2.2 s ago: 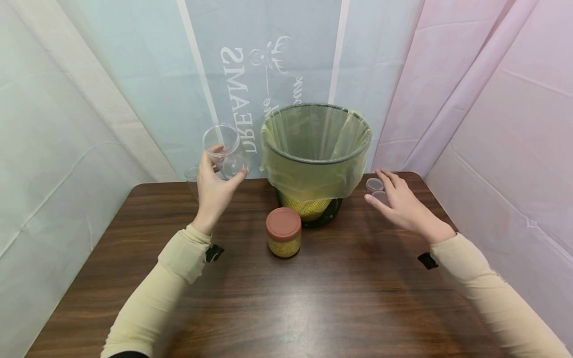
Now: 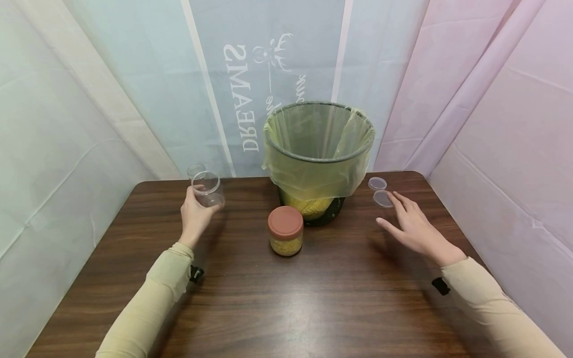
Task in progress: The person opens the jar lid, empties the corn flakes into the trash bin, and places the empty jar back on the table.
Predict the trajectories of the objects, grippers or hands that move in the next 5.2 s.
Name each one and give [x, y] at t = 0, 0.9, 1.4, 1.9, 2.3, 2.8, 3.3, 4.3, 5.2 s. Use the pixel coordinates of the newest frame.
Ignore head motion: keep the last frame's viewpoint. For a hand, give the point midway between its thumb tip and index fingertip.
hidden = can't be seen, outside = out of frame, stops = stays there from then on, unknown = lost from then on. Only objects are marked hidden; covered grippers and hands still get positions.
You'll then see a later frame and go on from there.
tall clear plastic jar: [209, 191] [200, 193] [198, 194] [195, 197] stops
left hand: [214, 196] [203, 196] [199, 200] [196, 204] [194, 204] [194, 203] [191, 197] [193, 190] [222, 196]
right hand: [390, 207] [399, 210] stops

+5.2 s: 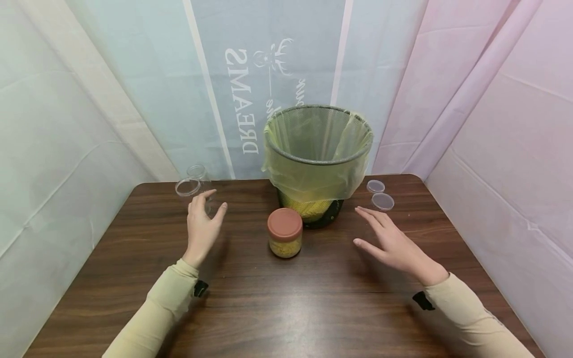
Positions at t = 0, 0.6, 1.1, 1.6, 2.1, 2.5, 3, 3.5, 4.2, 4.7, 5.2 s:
short wide clear jar of corn flakes: [286, 244] [286, 244] [286, 244] [286, 244] [284, 243] [284, 243] [284, 244] [285, 242] [293, 232] [303, 225] [305, 222]
reddish-brown screw lid: [286, 224] [286, 224] [286, 224] [286, 224] [285, 223] [285, 223] [285, 225] [290, 223] [307, 217] [321, 211] [326, 207]
left hand: [222, 197] [241, 205] [251, 206] [253, 207] [253, 208] [255, 210] [261, 215] [266, 221] [287, 228] [302, 230] [309, 226]
right hand: [362, 227] [336, 231] [315, 232] [298, 227] [288, 226] [287, 226] [286, 227] [291, 225] [308, 219] [325, 213] [330, 208]

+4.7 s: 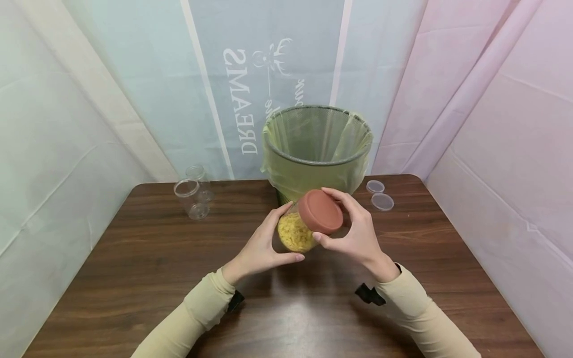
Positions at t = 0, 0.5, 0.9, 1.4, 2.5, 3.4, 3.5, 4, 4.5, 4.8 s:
reddish-brown screw lid: [321, 212] [325, 208] [327, 207] [326, 205] [328, 207] [333, 212] stops
left hand: [301, 231] [308, 227] [308, 226] [308, 226] [311, 227] [315, 234] [316, 234] [317, 235] [314, 234] [316, 230]
right hand: [324, 214] [329, 209] [330, 208] [326, 199] [322, 197] [327, 202] [328, 202] [327, 208] [339, 189] [334, 192]

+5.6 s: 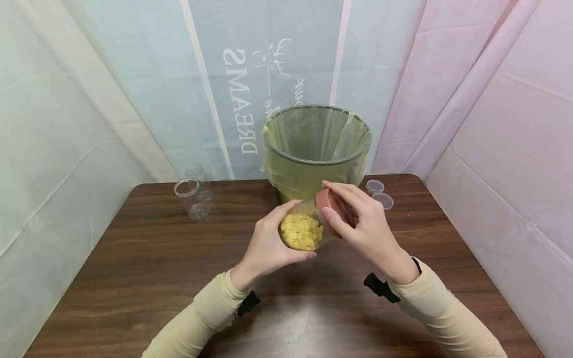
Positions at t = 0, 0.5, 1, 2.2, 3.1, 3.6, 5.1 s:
short wide clear jar of corn flakes: [308, 225] [311, 233] [309, 231] [305, 223] [306, 225] [305, 223] [292, 210]
reddish-brown screw lid: [335, 211] [338, 218] [333, 214] [330, 205] [329, 206] [330, 205] [368, 202]
left hand: [314, 230] [318, 240] [317, 237] [311, 230] [311, 232] [310, 230] [300, 223]
right hand: [330, 197] [332, 210] [335, 197] [330, 195] [331, 190] [325, 197] [365, 196]

